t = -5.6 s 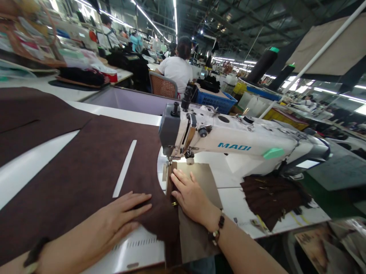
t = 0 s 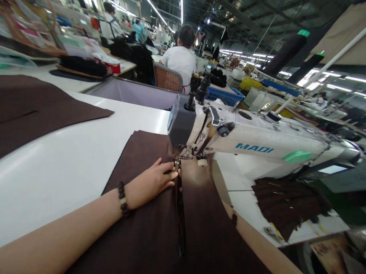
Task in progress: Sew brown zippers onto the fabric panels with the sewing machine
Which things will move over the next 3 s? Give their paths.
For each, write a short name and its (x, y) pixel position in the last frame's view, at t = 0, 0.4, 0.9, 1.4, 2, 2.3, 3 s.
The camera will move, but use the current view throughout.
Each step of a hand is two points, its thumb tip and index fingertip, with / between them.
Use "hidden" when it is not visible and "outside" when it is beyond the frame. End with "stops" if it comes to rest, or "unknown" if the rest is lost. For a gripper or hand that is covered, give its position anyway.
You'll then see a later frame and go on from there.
brown fabric panel with slit: (169, 209) (167, 226) (163, 248) (211, 232) hidden hidden hidden
left hand: (173, 182)/(180, 178) (172, 220)/(174, 195) outside unknown

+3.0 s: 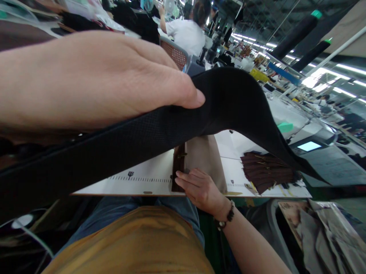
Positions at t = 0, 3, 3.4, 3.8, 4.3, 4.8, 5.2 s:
brown fabric panel with slit: hidden (173, 170) (171, 168) (169, 166) (169, 164) (170, 162) (169, 160)
brown zipper with taupe lining: (197, 164) hidden (181, 156) (181, 154) (181, 156) (182, 154) (182, 153)

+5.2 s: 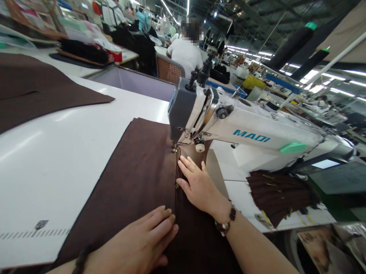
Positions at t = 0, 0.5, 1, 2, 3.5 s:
brown fabric panel with slit: (163, 194) (165, 187) (166, 186) (163, 174) (161, 156)
brown zipper with taupe lining: (178, 183) (178, 174) (178, 171) (177, 163) (177, 157)
left hand: (173, 259)/(179, 230) (172, 234)/(177, 213) (173, 233)/(176, 211) (171, 200)/(175, 188) (171, 181)/(177, 171)
right hand: (178, 179)/(177, 162) (178, 169)/(178, 154) (186, 185)/(176, 173) (180, 170)/(177, 157) (181, 155)/(178, 152)

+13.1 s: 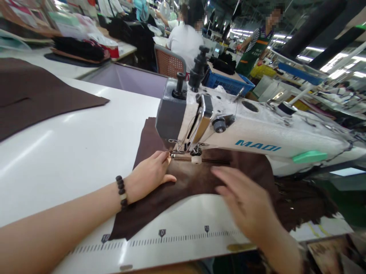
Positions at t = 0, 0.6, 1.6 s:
brown zipper with taupe lining: (206, 161) (210, 160) (213, 160)

